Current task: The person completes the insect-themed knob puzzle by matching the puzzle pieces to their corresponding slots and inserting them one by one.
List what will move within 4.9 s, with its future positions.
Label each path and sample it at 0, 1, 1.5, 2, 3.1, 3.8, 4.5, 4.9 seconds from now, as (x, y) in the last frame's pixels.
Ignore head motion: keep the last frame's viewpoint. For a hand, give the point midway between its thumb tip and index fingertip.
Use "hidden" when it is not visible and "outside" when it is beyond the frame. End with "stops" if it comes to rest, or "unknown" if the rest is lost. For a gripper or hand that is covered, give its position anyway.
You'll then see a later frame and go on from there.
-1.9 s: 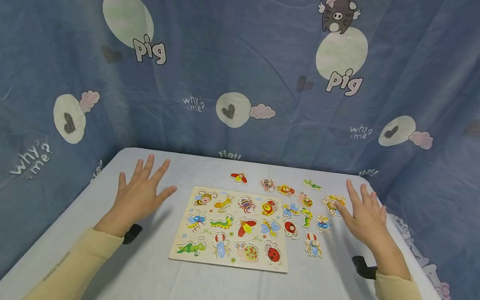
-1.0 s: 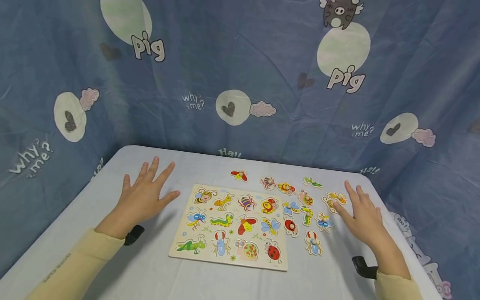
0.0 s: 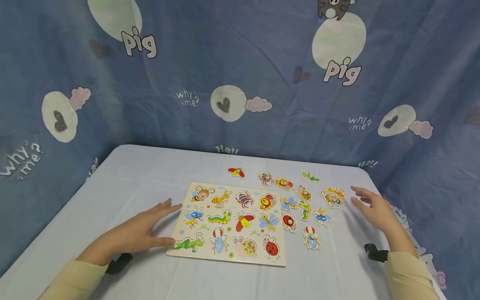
bee puzzle piece: (333, 199) (332, 199) (332, 199) (333, 200) (336, 205) (335, 206) (315, 196) (304, 190)
left hand: (174, 223) (172, 236) stops
right hand: (342, 192) (327, 199) (325, 200) (326, 202) (330, 208) (328, 206) (310, 196) (299, 189)

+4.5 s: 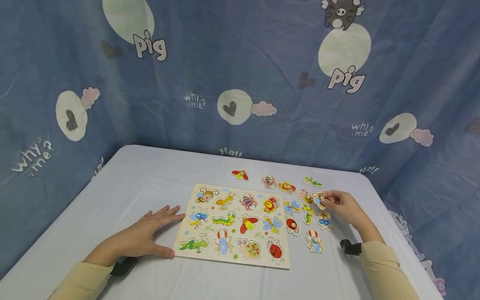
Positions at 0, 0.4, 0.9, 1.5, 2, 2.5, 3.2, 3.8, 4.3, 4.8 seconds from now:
bee puzzle piece: (318, 200) (308, 194) (292, 188) (275, 182) (260, 182) (245, 183) (225, 191) (212, 195) (203, 196) (202, 196)
right hand: (312, 200) (302, 192) (287, 187) (270, 182) (255, 181) (240, 182) (219, 188) (206, 194) (200, 196) (198, 196)

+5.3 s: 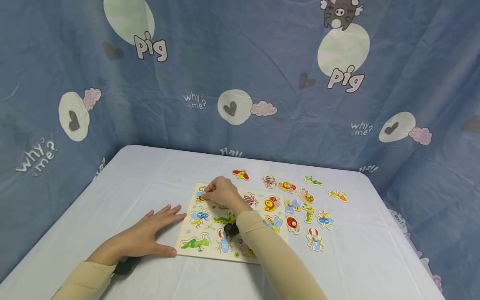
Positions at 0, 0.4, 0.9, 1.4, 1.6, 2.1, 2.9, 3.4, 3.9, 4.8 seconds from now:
right hand: (197, 195) (197, 195) (198, 195) (198, 195) (198, 196) (198, 195) (231, 186) (266, 184) (294, 186) (325, 191)

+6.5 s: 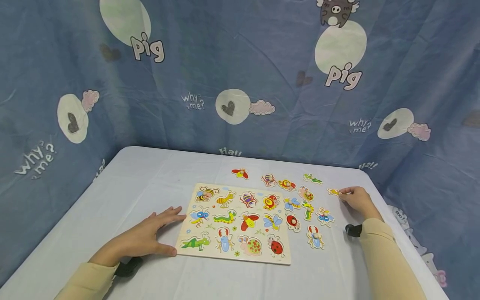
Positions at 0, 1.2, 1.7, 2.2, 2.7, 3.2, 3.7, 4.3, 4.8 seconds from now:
right hand: (333, 195) (328, 200) (327, 201) (326, 199) (326, 199) (325, 200) (326, 200) (326, 199) (323, 197)

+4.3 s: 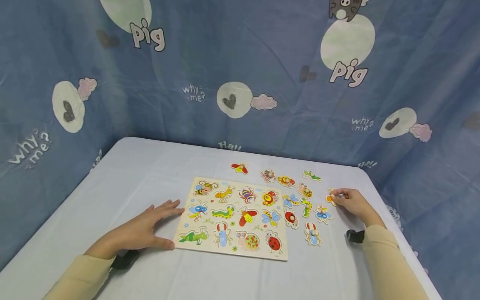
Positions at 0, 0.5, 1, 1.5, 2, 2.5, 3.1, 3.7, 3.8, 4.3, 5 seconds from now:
orange ant puzzle piece: (331, 197) (329, 195) (325, 189) (317, 184) (307, 179) (296, 177) (282, 175) (267, 174) (265, 175) (252, 176) (239, 180)
right hand: (325, 197) (322, 194) (316, 189) (309, 183) (300, 178) (289, 176) (275, 174) (260, 173) (258, 173) (246, 174) (232, 179)

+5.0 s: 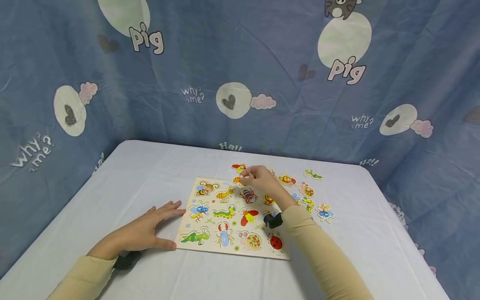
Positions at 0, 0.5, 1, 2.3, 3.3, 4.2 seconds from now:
orange ant puzzle piece: (239, 180) (232, 182) (226, 189) (222, 195) stops
right hand: (233, 179) (225, 182) (219, 187) (217, 195) (219, 191) (249, 174)

